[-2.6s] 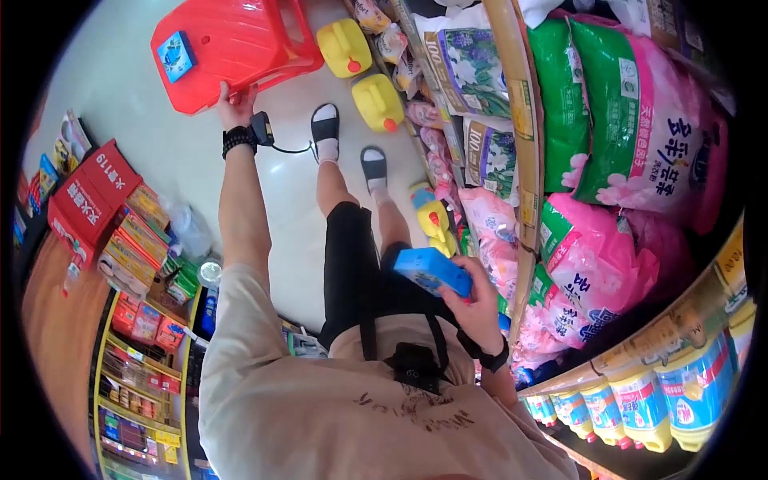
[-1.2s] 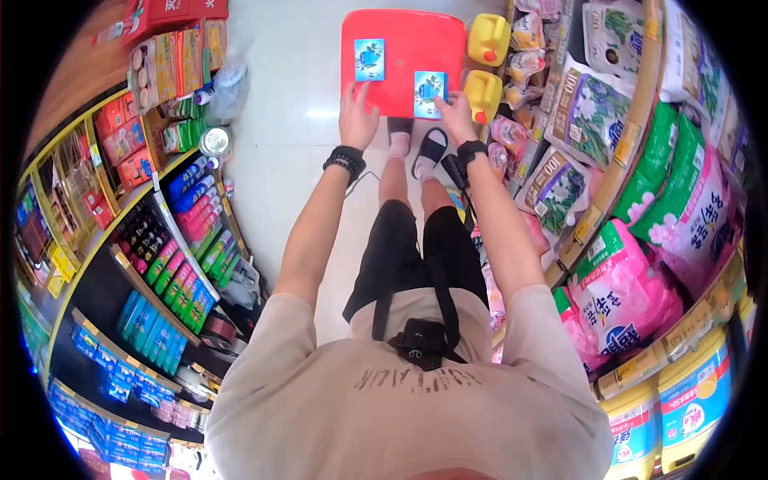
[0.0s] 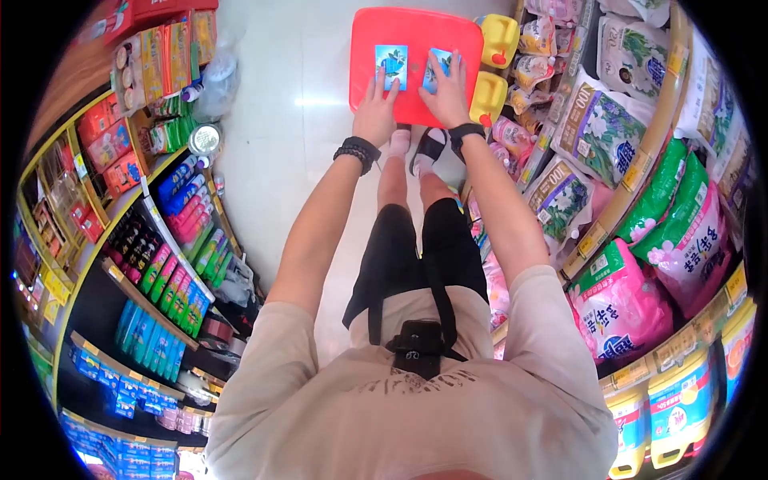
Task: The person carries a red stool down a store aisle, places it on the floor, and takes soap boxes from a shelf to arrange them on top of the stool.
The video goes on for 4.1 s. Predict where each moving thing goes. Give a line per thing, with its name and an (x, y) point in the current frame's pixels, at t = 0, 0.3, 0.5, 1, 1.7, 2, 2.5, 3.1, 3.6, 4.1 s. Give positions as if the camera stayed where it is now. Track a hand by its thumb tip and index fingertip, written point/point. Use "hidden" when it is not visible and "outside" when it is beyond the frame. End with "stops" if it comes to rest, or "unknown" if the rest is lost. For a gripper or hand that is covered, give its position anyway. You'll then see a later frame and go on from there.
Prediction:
black smartphone: hidden hidden hidden (415, 409) (429, 433) outside (436, 437) (549, 429) (696, 418) (716, 356)
left hand: (384, 110)/(398, 80) (379, 110)/(395, 80) (381, 131)/(394, 94) (381, 407)/(407, 409) (394, 432)/(423, 437) outside outside (501, 455)/(529, 450) (685, 420)/(693, 419) (707, 359)/(718, 354)
right hand: (423, 87)/(431, 53) (482, 126)/(493, 106) (508, 175)/(508, 167) (477, 247)/(476, 232) (475, 346)/(474, 322) (473, 374)/(458, 364) (475, 383)/(482, 370) (575, 415)/(585, 397) (598, 392)/(605, 377) (548, 376)/(552, 362)

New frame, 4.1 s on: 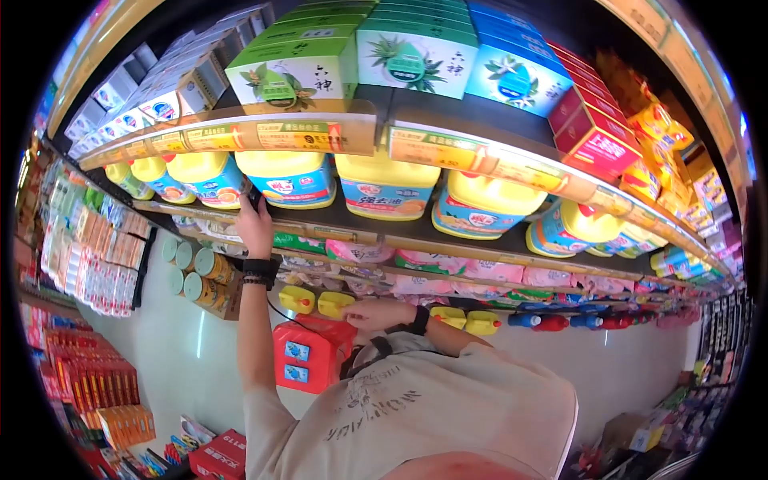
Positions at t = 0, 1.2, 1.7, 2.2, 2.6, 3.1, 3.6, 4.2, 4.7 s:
blue soap box: (516, 82) (518, 81) (515, 80) (535, 55) (624, 98) (363, 299) (290, 400) (303, 384) (305, 383)
left hand: (261, 197)/(250, 194) (481, 233)/(512, 215) (463, 259)/(481, 242) (354, 330)/(356, 317) (313, 369)/(313, 359) (305, 390)/(296, 374) (300, 423)/(271, 413) (308, 406)/(284, 396) (314, 400)/(292, 393)
right hand: (350, 321)/(345, 320) (551, 102)/(571, 64) (551, 103)/(565, 63) (575, 76)/(581, 59) (588, 70)/(620, 80) (374, 310)/(346, 278) (279, 393)/(270, 383) (298, 372)/(294, 367) (319, 376)/(295, 368)

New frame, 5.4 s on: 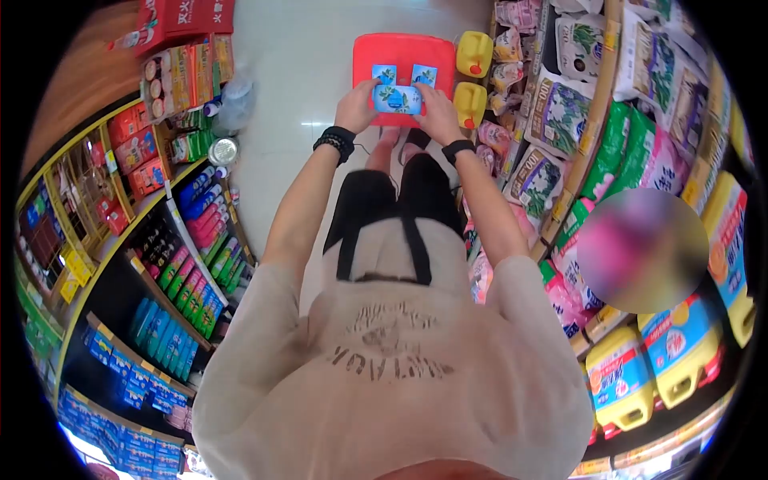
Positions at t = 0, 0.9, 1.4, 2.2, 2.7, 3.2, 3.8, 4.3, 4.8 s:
blue soap box: (397, 100) (403, 75) stops
blue soap box: hidden hidden hidden hidden (600, 475) (600, 475) outside outside (515, 327)
left hand: (376, 109)/(378, 81) (387, 95)/(375, 58) (381, 96)/(379, 62) (355, 121)/(364, 90) (532, 270)/(564, 262) outside outside outside (512, 347)/(529, 344)
right hand: (415, 114)/(416, 87) (409, 95)/(440, 78) (413, 99)/(439, 83) (465, 153)/(490, 131) (553, 335)/(571, 323) outside outside (536, 475)/(551, 478) (517, 335)/(536, 314)

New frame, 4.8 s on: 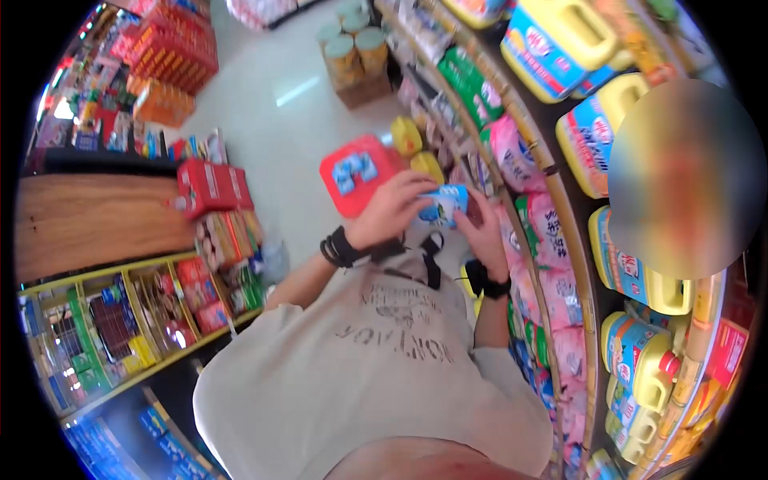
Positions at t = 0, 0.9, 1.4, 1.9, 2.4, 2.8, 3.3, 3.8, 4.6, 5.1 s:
blue soap box: (442, 206) (356, 191) (357, 190) (353, 183) (350, 168) (354, 169) (357, 180) stops
left hand: (425, 204)/(434, 188) (337, 203)/(332, 183) (343, 198)/(335, 183) (340, 192)/(332, 176) (337, 177)/(331, 161) (338, 175)/(336, 160) (342, 182)/(340, 166) (348, 188)/(340, 168) (349, 183)/(349, 156) (367, 226)/(368, 214)
right hand: (455, 214)/(460, 190) (363, 184)/(369, 181) (361, 182)/(367, 180) (356, 175)/(361, 172) (354, 164)/(360, 161) (358, 168)/(363, 163) (366, 177)/(370, 172) (366, 178)/(368, 170) (392, 190)/(395, 188) (412, 203)/(415, 201)

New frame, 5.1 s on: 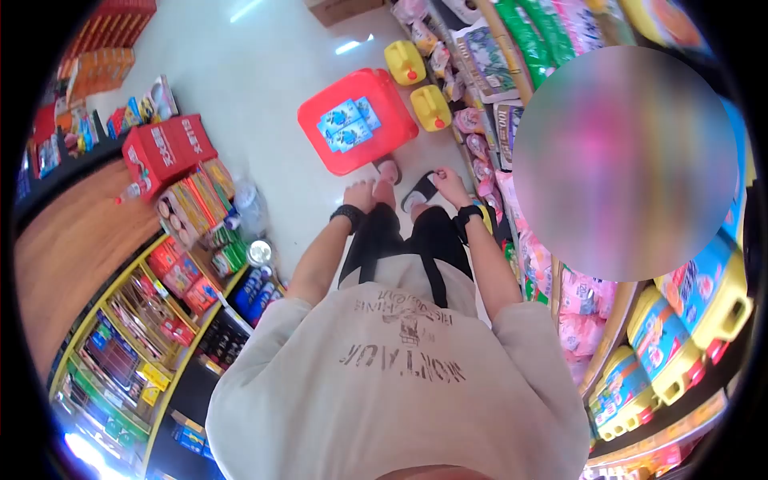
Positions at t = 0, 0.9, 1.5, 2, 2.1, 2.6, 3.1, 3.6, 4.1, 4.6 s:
blue soap box: hidden hidden hidden hidden hidden hidden hidden hidden (561, 345) (439, 259)
left hand: (373, 198)/(372, 182) (643, 387)/(649, 396) unknown
right hand: (432, 173)/(433, 168) (604, 336)/(614, 325) (635, 477)/outside (660, 469)/(659, 474) stops

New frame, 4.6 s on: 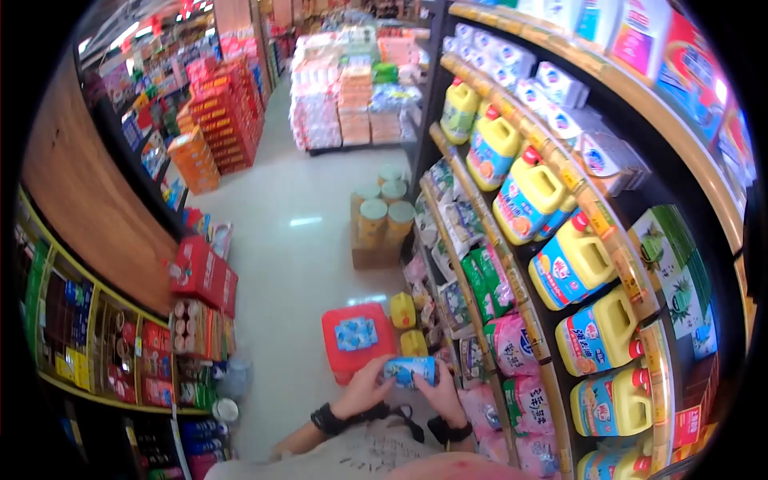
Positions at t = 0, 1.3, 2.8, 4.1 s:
blue soap box: (409, 371) (355, 347) (348, 318) hidden
left hand: (394, 382)/(392, 357) (360, 360)/(348, 326) (352, 338)/(355, 317) (698, 326)/(707, 314)
right hand: (416, 376)/(424, 362) (362, 347)/(361, 352) (423, 336)/(423, 332) (717, 333)/(716, 327)

